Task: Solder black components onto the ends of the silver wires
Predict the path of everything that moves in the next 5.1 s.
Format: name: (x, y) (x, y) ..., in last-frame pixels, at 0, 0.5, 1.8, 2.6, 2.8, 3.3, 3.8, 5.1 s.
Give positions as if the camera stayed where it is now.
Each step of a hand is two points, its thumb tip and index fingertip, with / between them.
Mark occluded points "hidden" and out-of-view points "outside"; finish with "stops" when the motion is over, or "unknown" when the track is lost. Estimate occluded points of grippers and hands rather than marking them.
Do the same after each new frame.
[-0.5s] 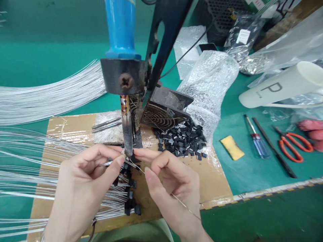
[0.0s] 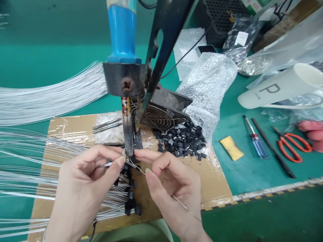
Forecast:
thin solder wire: (173, 196) (171, 195) (170, 197) (169, 198) (169, 199) (167, 199) (163, 202) (162, 203)
right hand: (142, 172)/(150, 184) (142, 172)/(150, 183) (139, 172)/(147, 183) (139, 173)/(146, 183) (138, 173)/(144, 184) (139, 172)/(144, 183) (138, 175)/(143, 186) (137, 174)/(141, 184)

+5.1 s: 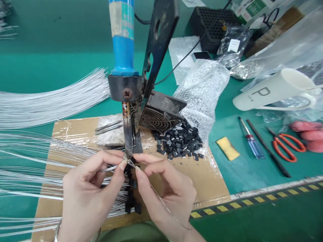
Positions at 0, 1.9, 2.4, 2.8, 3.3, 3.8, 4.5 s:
thin solder wire: (160, 198) (201, 164) (162, 192) (160, 198) (160, 195) (160, 195) (160, 191)
silver wire: hidden hidden (85, 196) (95, 193) (110, 189) (112, 191) (109, 187)
right hand: (137, 173)/(141, 181) (212, 154)/(187, 155) (135, 191)/(140, 203) (132, 193)/(141, 208) (130, 188)/(136, 200) (133, 187)/(136, 201) (134, 182)/(130, 187)

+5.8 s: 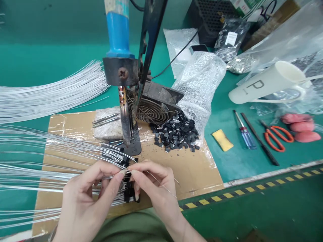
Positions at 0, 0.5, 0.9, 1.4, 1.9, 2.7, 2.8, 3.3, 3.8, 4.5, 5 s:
left hand: (121, 174)/(119, 181) (121, 174)/(118, 180) (121, 174)/(120, 182) (122, 176)/(121, 184) (120, 175)/(119, 181) (119, 169)/(117, 174) (120, 169)/(118, 173) (120, 172)/(118, 176) (120, 172)/(119, 178) (121, 170)/(119, 174) (120, 171)/(119, 174)

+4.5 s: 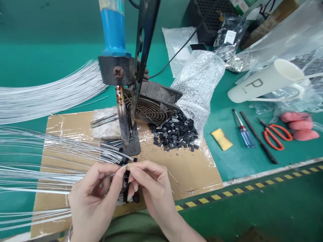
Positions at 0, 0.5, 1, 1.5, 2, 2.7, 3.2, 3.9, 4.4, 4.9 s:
thin solder wire: (157, 179) (158, 180) (155, 180) (185, 168) (191, 175) (166, 173) (165, 173) (168, 189) (163, 180) (162, 180)
silver wire: (108, 175) (109, 176) (110, 176) (107, 172) (108, 171) (110, 173) (110, 173) (110, 166) (108, 161) (106, 157)
small black component: hidden hidden hidden (166, 149) (164, 153) (132, 160) (130, 160) (128, 160) (127, 155) (125, 150)
left hand: (120, 170)/(118, 174) (119, 171)/(118, 174) (120, 171)/(118, 174) (119, 168)/(119, 168) (120, 168)/(117, 169) (125, 170)/(123, 175) (126, 169)/(126, 174) (125, 160)/(124, 166) (124, 156)/(122, 160) (123, 152)/(120, 156)
right hand: (131, 168)/(127, 170) (132, 168)/(128, 173) (133, 168)/(128, 171) (170, 150)/(168, 149) (164, 154)/(162, 153) (131, 160)/(132, 164) (128, 162)/(130, 164) (151, 161)/(143, 144) (141, 161)/(145, 169) (136, 161)/(143, 169)

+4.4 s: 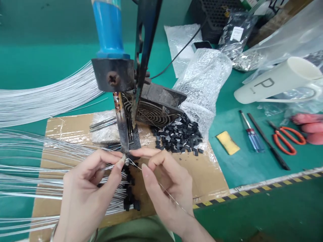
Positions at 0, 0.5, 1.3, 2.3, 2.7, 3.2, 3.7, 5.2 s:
right hand: (142, 167)/(146, 177) (137, 167)/(144, 177) (137, 168)/(145, 178) (135, 170)/(141, 178) (134, 170)/(141, 179) (134, 170)/(141, 178) (134, 169)/(140, 177) (134, 167)/(137, 175)

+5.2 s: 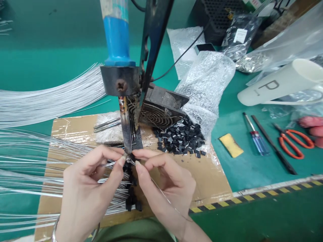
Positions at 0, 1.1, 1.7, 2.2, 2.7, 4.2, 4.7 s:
thin solder wire: (163, 192) (162, 192) (162, 191) (164, 192) (207, 158) (175, 191) (163, 192)
silver wire: hidden hidden hidden hidden hidden (85, 185) (92, 184)
left hand: (124, 159)/(123, 164) (123, 160)/(125, 164) (121, 161)/(123, 166) (122, 161)/(123, 166) (71, 123)/(68, 121) (88, 180)/(82, 190) (88, 179)/(84, 189)
right hand: (136, 167)/(140, 175) (135, 167)/(138, 175) (135, 167)/(138, 173) (139, 167)/(141, 174) (231, 156)/(192, 147) (155, 175)/(148, 185) (132, 182)/(137, 192)

